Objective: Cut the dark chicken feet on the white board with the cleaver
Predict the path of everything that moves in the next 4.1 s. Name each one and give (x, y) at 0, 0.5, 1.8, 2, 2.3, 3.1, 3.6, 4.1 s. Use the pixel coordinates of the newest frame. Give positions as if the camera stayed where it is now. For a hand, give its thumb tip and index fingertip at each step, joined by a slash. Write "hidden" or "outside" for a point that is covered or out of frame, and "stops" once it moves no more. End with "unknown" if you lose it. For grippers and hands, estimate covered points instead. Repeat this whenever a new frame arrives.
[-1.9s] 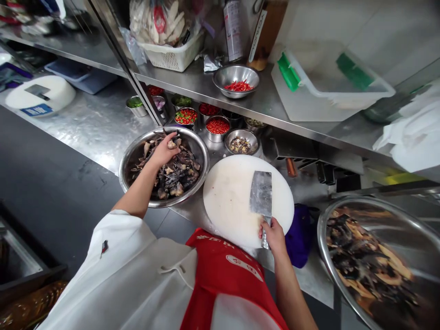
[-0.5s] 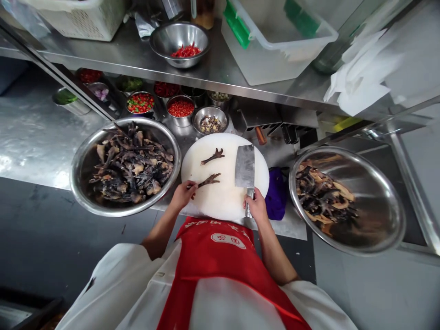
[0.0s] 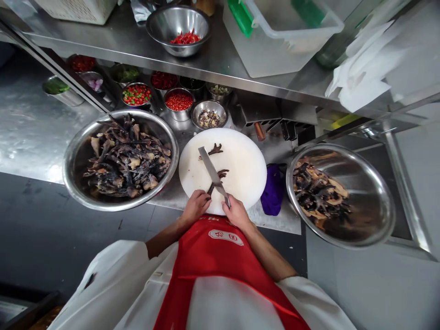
steel cleaver: (210, 168) (205, 173) (233, 169) (218, 157) (214, 144) (214, 142) (206, 161) (204, 161)
dark chicken foot: (220, 176) (223, 184) (242, 166) stops
dark chicken foot: (214, 150) (214, 150) (215, 169) (210, 175) (212, 173) (211, 174) (215, 170) (215, 169)
left hand: (211, 199)/(211, 196) (212, 203)/(213, 199) (206, 175)/(205, 173) (208, 185)/(209, 183) (209, 191)/(210, 189) stops
right hand: (224, 202)/(222, 194) (222, 202)/(218, 192) (240, 204)/(239, 197) (222, 194)/(222, 185) (223, 186)/(222, 176) (222, 188)/(220, 177) (222, 188)/(219, 183) (221, 190)/(217, 186)

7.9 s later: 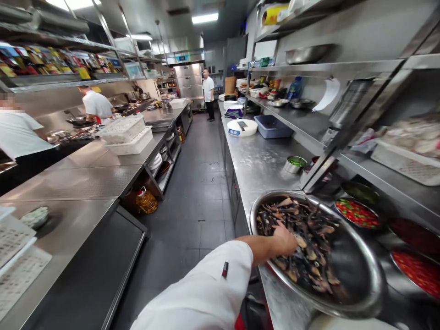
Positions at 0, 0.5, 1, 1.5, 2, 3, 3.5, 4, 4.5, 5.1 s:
dark chicken foot: hidden hidden hidden (302, 245) (331, 286) outside outside outside outside outside
left hand: (293, 248)/(290, 244) (309, 244)/(304, 226) (307, 228)/(299, 218) (315, 239)/(315, 239) (347, 273)/(348, 278) outside outside outside outside outside

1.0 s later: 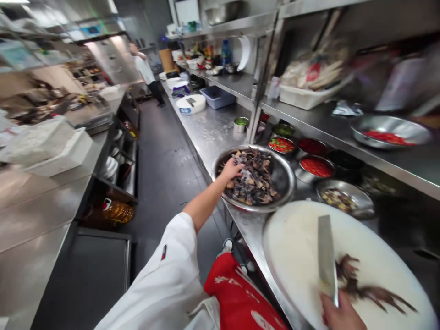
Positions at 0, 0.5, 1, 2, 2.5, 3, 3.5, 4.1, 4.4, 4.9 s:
steel cleaver: hidden (331, 255) (335, 255) (352, 254) (351, 285) (335, 278) (327, 279) (352, 271) (332, 272) (338, 261)
dark chicken foot: hidden (244, 178) (266, 196) (315, 240) (313, 238) (312, 237) (311, 238) (304, 237) (305, 236) (292, 233)
left hand: (247, 167)/(243, 162) (250, 169)/(251, 170) (272, 183)/(273, 185) (315, 248)/(313, 239) (313, 246)/(310, 239) (313, 246)/(310, 239) (313, 246)/(309, 239) (299, 244)/(299, 237) (299, 244)/(299, 238) (283, 236)/(283, 232)

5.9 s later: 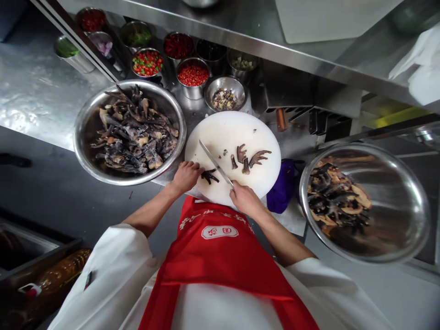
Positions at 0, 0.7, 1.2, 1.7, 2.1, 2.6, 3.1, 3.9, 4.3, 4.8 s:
steel cleaver: (215, 163) (219, 148) (236, 156) (236, 160) (233, 146) (237, 134) (211, 132) (234, 96) (210, 137) (210, 139)
dark chicken foot: (208, 175) (206, 166) (204, 168) (203, 153) (206, 146) (212, 153) (212, 156) (217, 151) (221, 148) (241, 150)
left hand: (199, 174)/(203, 174) (205, 179)/(203, 176) (196, 182)/(196, 178) (200, 171)/(196, 166) (204, 164)/(200, 158) (206, 164)/(206, 161) (201, 165)/(203, 164) (206, 166)/(207, 166) (206, 164)/(207, 165) (209, 166)/(210, 163)
right hand: (232, 190)/(231, 189) (230, 183)/(228, 179) (238, 196)/(238, 196) (248, 190)/(252, 192) (235, 179)/(234, 178) (231, 182)/(232, 174) (217, 169)/(219, 163) (220, 165)/(223, 155) (219, 169)/(219, 165) (218, 169)/(218, 166)

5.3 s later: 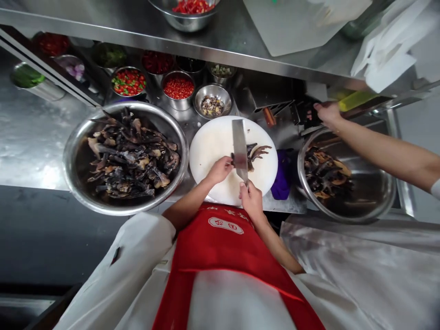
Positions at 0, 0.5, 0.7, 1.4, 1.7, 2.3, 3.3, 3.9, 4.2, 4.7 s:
steel cleaver: (240, 148) (228, 166) (227, 165) (226, 162) (228, 160) (224, 154) (208, 152) (207, 155) (212, 152) (217, 161)
dark chicken foot: hidden hidden hidden (141, 159) (213, 167) (203, 173) (210, 181) (209, 182) (209, 186) (208, 186)
left hand: (230, 167)/(231, 163) (144, 160)/(141, 154) (135, 162)/(137, 160) (145, 162)/(140, 156) (212, 171)/(211, 178) (204, 182)/(202, 189) (208, 186)/(200, 196) (208, 188)/(200, 195) (206, 197)/(202, 193) (184, 192)/(182, 193)
right hand: (242, 184)/(239, 187) (236, 191)/(236, 192) (236, 190)/(236, 189) (233, 190)/(232, 186) (235, 184)/(237, 182) (232, 178)/(231, 178) (224, 172)/(224, 172) (223, 175)/(223, 174) (226, 173)/(226, 173) (234, 180)/(234, 182)

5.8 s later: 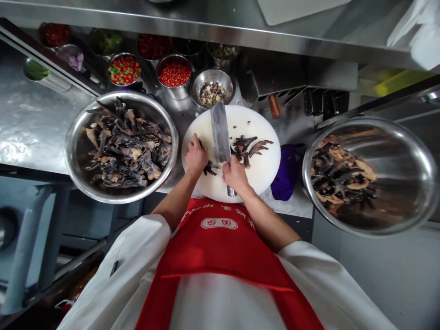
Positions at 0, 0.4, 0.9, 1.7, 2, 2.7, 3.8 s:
steel cleaver: (221, 133) (220, 118) (216, 117) (219, 140) (213, 152) (206, 154) (216, 159)
dark chicken foot: (209, 168) (209, 166) (208, 167) (206, 170) (205, 175) (206, 177) (206, 190)
left hand: (204, 147)/(195, 134) (201, 143)/(195, 135) (202, 142)/(195, 134) (200, 149)/(193, 142) (196, 160)/(186, 152) (193, 163)/(182, 154) (191, 176)/(181, 168)
right hand: (225, 163)/(222, 162) (222, 158)/(221, 157) (220, 157)/(220, 156) (226, 171)/(226, 171) (222, 182)/(221, 180) (220, 179)/(220, 177) (232, 174)/(237, 177)

